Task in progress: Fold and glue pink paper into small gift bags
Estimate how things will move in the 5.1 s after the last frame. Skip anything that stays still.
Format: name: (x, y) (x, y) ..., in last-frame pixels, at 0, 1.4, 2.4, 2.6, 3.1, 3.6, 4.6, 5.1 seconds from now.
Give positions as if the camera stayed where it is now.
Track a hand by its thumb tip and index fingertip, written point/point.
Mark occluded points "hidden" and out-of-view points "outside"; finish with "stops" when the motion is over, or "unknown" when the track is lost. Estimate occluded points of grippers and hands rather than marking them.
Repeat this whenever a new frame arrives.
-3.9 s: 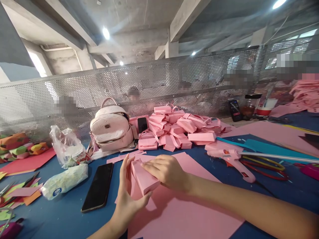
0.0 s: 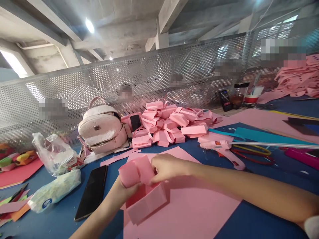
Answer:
pink folded paper bag: (143, 191) (138, 185) (139, 185) (139, 185) (136, 181) (146, 163) (145, 166) (143, 167)
left hand: (145, 180)/(141, 171) (141, 178)/(136, 177) (140, 172)/(136, 171) (142, 174)/(137, 170) (138, 169)/(132, 165) (125, 174)/(134, 157) (138, 180)/(137, 164) (131, 178)/(137, 166)
right hand: (152, 185)/(163, 179) (153, 185)/(140, 174) (154, 171)/(145, 186) (155, 173)/(148, 189) (161, 175)/(151, 159) (156, 170)/(154, 172) (235, 160)/(238, 160) unknown

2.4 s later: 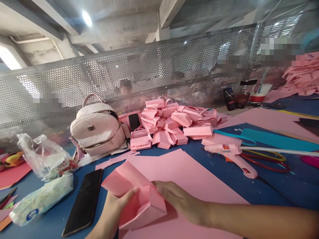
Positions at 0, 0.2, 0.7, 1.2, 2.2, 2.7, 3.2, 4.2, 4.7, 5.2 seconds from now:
pink folded paper bag: (136, 197) (137, 198) (133, 191) (144, 171) (143, 174) (142, 175) (147, 176) (152, 178) stops
pink hot glue gun: (231, 153) (231, 153) (231, 153) (231, 153) (231, 153) hidden hidden (179, 191) (180, 194) (181, 195)
left hand: (138, 182)/(134, 178) (140, 183)/(134, 176) (136, 178)/(129, 171) (119, 188)/(131, 163) (135, 190)/(134, 172) (128, 188)/(134, 174) (129, 189)/(138, 177) (135, 200)/(143, 183) stops
right hand: (154, 183)/(143, 200) (155, 185)/(147, 203) (163, 187)/(150, 167) (156, 180)/(154, 182) (248, 168)/(250, 168) unknown

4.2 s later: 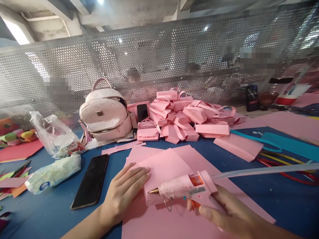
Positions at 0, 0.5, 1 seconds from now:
right hand: (196, 203)/(190, 203) (198, 211)/(193, 208) (199, 210)/(189, 200)

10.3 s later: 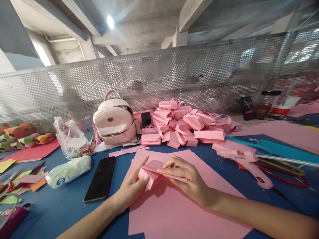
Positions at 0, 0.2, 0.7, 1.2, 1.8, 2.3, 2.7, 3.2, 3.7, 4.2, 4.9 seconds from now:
left hand: (147, 173)/(148, 155) (147, 174)/(149, 155) (147, 173)/(148, 154) (147, 173)/(148, 155) (147, 173)/(148, 155) (148, 173)/(150, 158) (148, 172)/(147, 165) (148, 172)/(147, 171) (149, 172)/(146, 174) (153, 181)/(148, 168) (153, 183)/(148, 172)
right hand: (167, 175)/(156, 171) (168, 175)/(156, 171) (166, 177)/(155, 174) (166, 177)/(155, 177) (165, 178)/(157, 181) (166, 174)/(159, 176) (167, 171)/(161, 174) (167, 170)/(164, 175) (166, 171)/(163, 176) (166, 166)/(165, 174) (167, 167)/(164, 173)

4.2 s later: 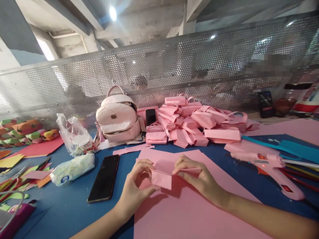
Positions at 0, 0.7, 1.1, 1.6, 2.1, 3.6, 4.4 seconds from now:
pink folded paper bag: (165, 174) (165, 175) (164, 174) (163, 178) (165, 191) (165, 199) (166, 200)
left hand: (160, 186)/(155, 171) (160, 189)/(155, 175) (160, 188)/(155, 163) (151, 180)/(152, 154) (148, 180)/(150, 153) (147, 181)/(155, 156) (147, 183)/(156, 158)
right hand: (176, 171)/(174, 179) (176, 171)/(173, 178) (177, 174)/(172, 178) (177, 183)/(169, 184) outside/(168, 204) (173, 202)/(156, 183) (173, 199)/(155, 180)

